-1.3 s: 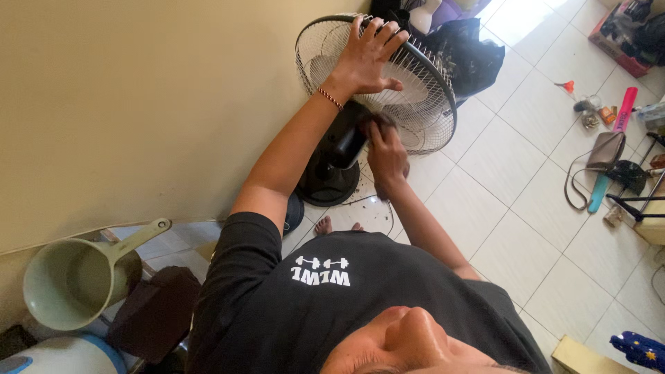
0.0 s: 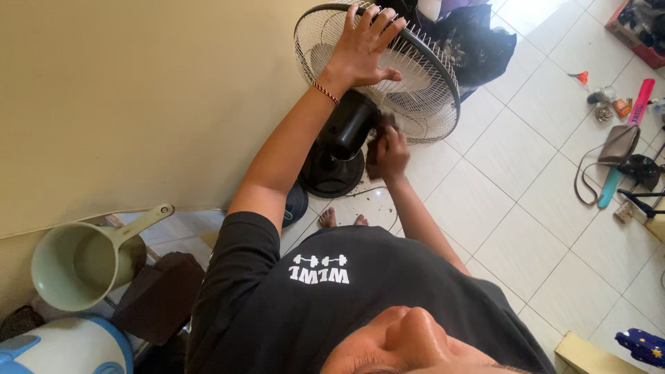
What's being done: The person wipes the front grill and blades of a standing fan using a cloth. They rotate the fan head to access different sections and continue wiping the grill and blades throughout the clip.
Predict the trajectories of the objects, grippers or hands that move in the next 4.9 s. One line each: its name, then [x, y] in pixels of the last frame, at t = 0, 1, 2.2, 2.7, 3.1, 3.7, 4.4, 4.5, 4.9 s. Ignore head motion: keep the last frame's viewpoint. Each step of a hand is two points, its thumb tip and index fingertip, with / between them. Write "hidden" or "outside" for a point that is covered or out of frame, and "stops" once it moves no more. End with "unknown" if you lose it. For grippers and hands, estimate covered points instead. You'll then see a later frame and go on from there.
black standing fan: [372, 93] [369, 96] [364, 99] [363, 102] [372, 108] [370, 101] stops
brown cleaning cloth: [382, 135] [381, 126] [366, 183] [366, 202] [356, 121] [364, 93] [348, 77] [371, 99] [358, 94]
left hand: [402, 79]/[402, 20] [399, 80]/[397, 22] [395, 83]/[393, 26] [391, 88]/[390, 25] [367, 147]/[347, 115] [374, 97]/[364, 88] [350, 69]/[346, 64] [365, 85]/[356, 75] [362, 78]/[354, 78]
right hand: [384, 138]/[386, 126] [376, 135]/[378, 125] [360, 156]/[358, 150] [359, 178]/[350, 176] [375, 129]/[372, 112] [440, 90]/[450, 71] [435, 93]/[454, 66] [428, 94]/[450, 65] [429, 92]/[444, 69]

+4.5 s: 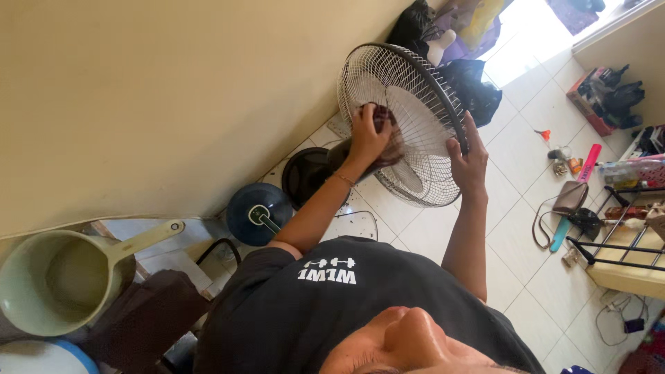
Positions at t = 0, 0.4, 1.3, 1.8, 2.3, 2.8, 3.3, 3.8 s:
brown cleaning cloth: [386, 133] [367, 125] [369, 143] [339, 124] [367, 136] [340, 121] [356, 105] [326, 125]
left hand: [382, 120]/[373, 109] [373, 112]/[363, 110] [376, 144]/[377, 128] [334, 110]/[333, 110] [368, 122]/[359, 115] [335, 108]/[334, 105] [356, 109]/[358, 96] [334, 125]/[333, 119]

